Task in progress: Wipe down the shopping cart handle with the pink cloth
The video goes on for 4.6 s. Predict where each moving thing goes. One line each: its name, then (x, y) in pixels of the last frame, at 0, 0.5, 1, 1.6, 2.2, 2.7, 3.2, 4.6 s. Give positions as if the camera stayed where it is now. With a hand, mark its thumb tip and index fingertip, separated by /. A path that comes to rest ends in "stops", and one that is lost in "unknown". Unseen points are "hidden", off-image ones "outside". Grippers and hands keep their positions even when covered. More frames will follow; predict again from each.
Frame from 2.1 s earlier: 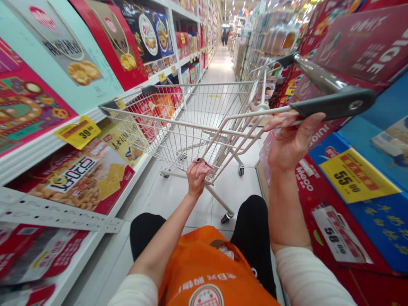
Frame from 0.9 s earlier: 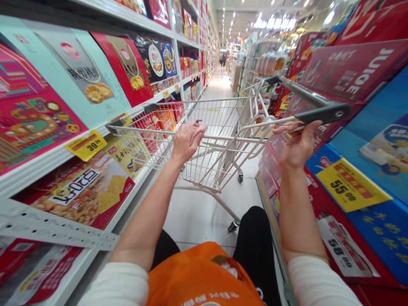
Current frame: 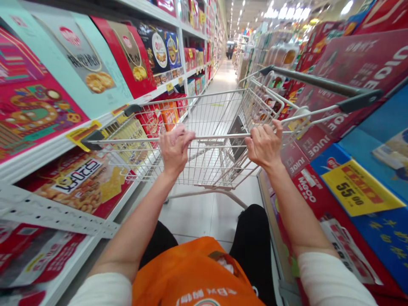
metal shopping cart: (201, 138) (203, 138) (201, 139) (202, 139) (200, 140) (198, 139) (198, 137) (188, 140)
pink cloth: (181, 134) (213, 151) (228, 148) (224, 162) (219, 160) (207, 163) (210, 174) (189, 149)
left hand: (192, 142)/(191, 136) (212, 156)/(213, 152) (231, 157)/(236, 156) (230, 168)/(233, 162) (222, 171)/(228, 166) (211, 173)/(214, 169) (210, 183)/(214, 180) (193, 159)/(197, 153)
right hand: (245, 139)/(248, 140) (248, 139)/(247, 140) (246, 142)/(243, 142) (250, 145)/(244, 138) (238, 159)/(236, 139) (222, 174)/(220, 160) (220, 178)/(218, 165) (204, 163)/(203, 147)

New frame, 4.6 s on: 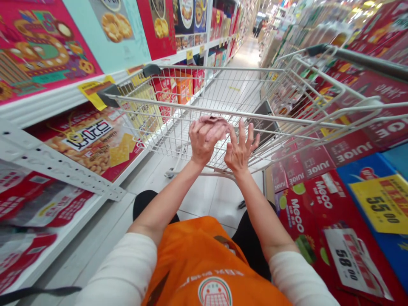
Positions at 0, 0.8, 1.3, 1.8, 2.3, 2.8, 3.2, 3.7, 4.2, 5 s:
metal shopping cart: (217, 116) (214, 117) (212, 116) (209, 118) (206, 116) (203, 115) (201, 117) (201, 123) (206, 122) (204, 120)
pink cloth: (213, 127) (199, 159) (195, 152) (184, 132) (170, 110) (172, 112) (183, 126) (187, 146) (189, 154) (182, 164)
left hand: (215, 139)/(220, 133) (204, 161)/(208, 157) (201, 159)/(204, 156) (189, 142)/(193, 137) (180, 123)/(182, 115) (175, 122)/(177, 114) (188, 135)/(191, 128) (195, 152)/(199, 146) (196, 156)/(200, 151) (189, 165)/(192, 163)
right hand: (229, 145)/(230, 127) (219, 155)/(221, 141) (217, 156)/(218, 142) (209, 137)/(210, 118) (209, 127)/(211, 106) (209, 124)/(209, 110) (217, 127)/(214, 118) (205, 148)/(206, 128) (212, 154)/(213, 137) (202, 150)/(204, 134)

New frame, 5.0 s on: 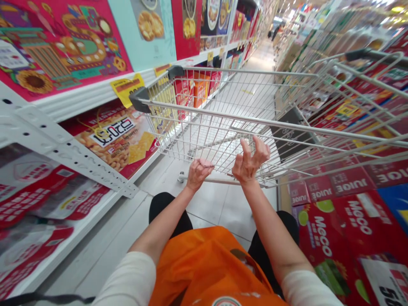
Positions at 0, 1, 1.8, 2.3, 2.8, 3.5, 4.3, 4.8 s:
metal shopping cart: (244, 122) (249, 132) (248, 132) (244, 129) (242, 129) (241, 133) (240, 140) (241, 141)
pink cloth: (204, 165) (208, 138) (184, 158) (191, 161) (202, 161) (195, 177) (152, 137) (142, 153)
left hand: (210, 167)/(215, 165) (208, 144)/(217, 138) (189, 163)/(195, 155) (193, 164)/(202, 158) (206, 168)/(210, 164) (199, 180)/(204, 178) (164, 153)/(168, 146) (148, 158)/(152, 148)
right hand: (238, 154)/(240, 137) (262, 135)/(250, 132) (228, 155)/(224, 137) (217, 148)/(217, 135) (220, 151)/(219, 135) (225, 160)/(222, 143) (217, 152)/(214, 135) (195, 152)/(192, 133)

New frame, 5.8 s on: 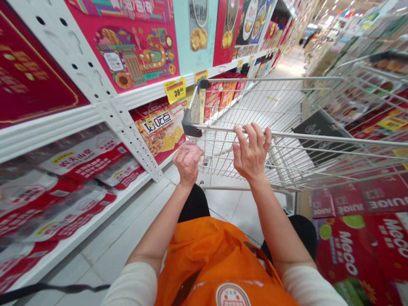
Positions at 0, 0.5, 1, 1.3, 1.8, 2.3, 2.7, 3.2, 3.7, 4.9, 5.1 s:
metal shopping cart: (268, 133) (266, 136) (268, 135) (270, 133) (273, 135) (277, 133) (277, 132) (291, 127) (292, 123) (291, 120) (286, 119)
pink cloth: (191, 154) (194, 170) (189, 173) (199, 180) (206, 176) (176, 134) (270, 142) (215, 115) (255, 135) (250, 133) (288, 165)
left hand: (197, 157)/(200, 153) (198, 170)/(200, 169) (196, 176)/(199, 175) (205, 180)/(209, 178) (211, 178)/(215, 175) (189, 146)/(168, 133) (258, 151)/(272, 137) (213, 121)/(214, 108) (245, 145)/(260, 134) (251, 140)/(253, 128) (279, 173)/(297, 165)
right hand: (234, 145)/(234, 128) (238, 151)/(237, 132) (239, 151)/(237, 132) (239, 152)/(238, 133) (240, 154)/(238, 135) (243, 158)/(242, 137) (293, 147)/(281, 131) (289, 126)/(279, 137) (319, 128)/(301, 136) (325, 152)/(299, 145) (327, 153)/(301, 146)

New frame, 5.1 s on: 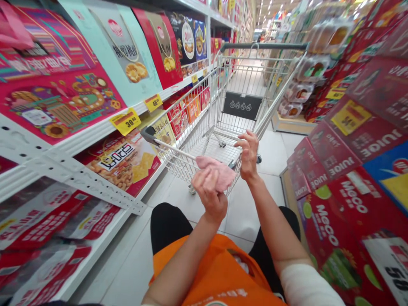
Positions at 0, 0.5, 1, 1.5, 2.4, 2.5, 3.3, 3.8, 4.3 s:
pink cloth: (215, 173) (229, 187) (230, 199) (231, 199) (222, 207) (221, 208) (218, 201) (225, 202) (228, 207)
left hand: (214, 182)/(218, 173) (230, 189)/(237, 189) (228, 200)/(234, 201) (225, 199)/(235, 196) unknown
right hand: (247, 151)/(234, 148) (257, 146)/(241, 147) (267, 146)/(250, 148) (276, 143)/(260, 144) (241, 140)/(240, 149) (240, 146)/(240, 154) (221, 214)/(232, 200) (244, 202)/(238, 201) (241, 206)/(248, 205)

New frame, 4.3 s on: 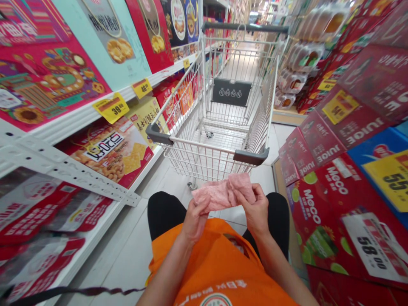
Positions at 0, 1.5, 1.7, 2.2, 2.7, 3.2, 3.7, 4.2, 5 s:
metal shopping cart: (218, 116) (227, 116) (226, 117) (224, 118) (224, 118) (229, 114) (226, 114) (220, 113) (217, 108)
pink cloth: (223, 193) (243, 151) (242, 150) (244, 149) (248, 151) (260, 154) (254, 148) (247, 151) (246, 147)
left hand: (211, 196)/(211, 192) (237, 158)/(244, 141) (240, 156)/(244, 141) (243, 156)/(243, 145) (248, 158)/(252, 142) (251, 156)/(268, 144) (253, 152)/(265, 139) (248, 156)/(259, 147) (244, 146)/(249, 129)

